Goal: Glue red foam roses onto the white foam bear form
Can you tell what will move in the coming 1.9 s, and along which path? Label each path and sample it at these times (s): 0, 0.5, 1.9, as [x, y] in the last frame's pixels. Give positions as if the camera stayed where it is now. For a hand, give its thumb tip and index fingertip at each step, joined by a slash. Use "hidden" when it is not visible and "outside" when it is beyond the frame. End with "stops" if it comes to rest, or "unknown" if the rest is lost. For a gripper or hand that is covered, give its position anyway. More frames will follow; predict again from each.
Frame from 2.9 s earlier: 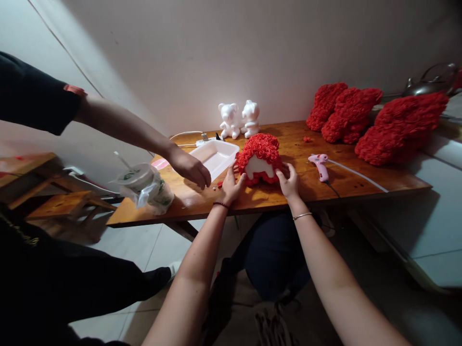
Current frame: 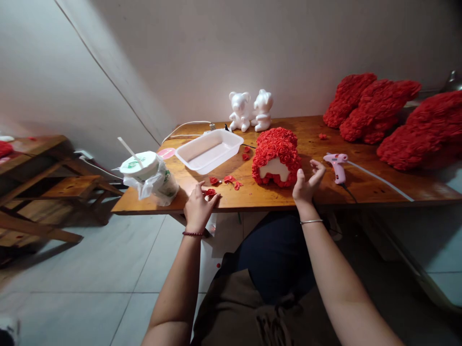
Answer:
small red foam rose piece: [210, 193] [231, 195] [235, 192]
left hand: [218, 195]/[206, 183] [234, 199]/[224, 181] [238, 196]/[236, 194]
right hand: [301, 172]/[311, 163] [294, 205]/[306, 190] [295, 214]/[279, 208]

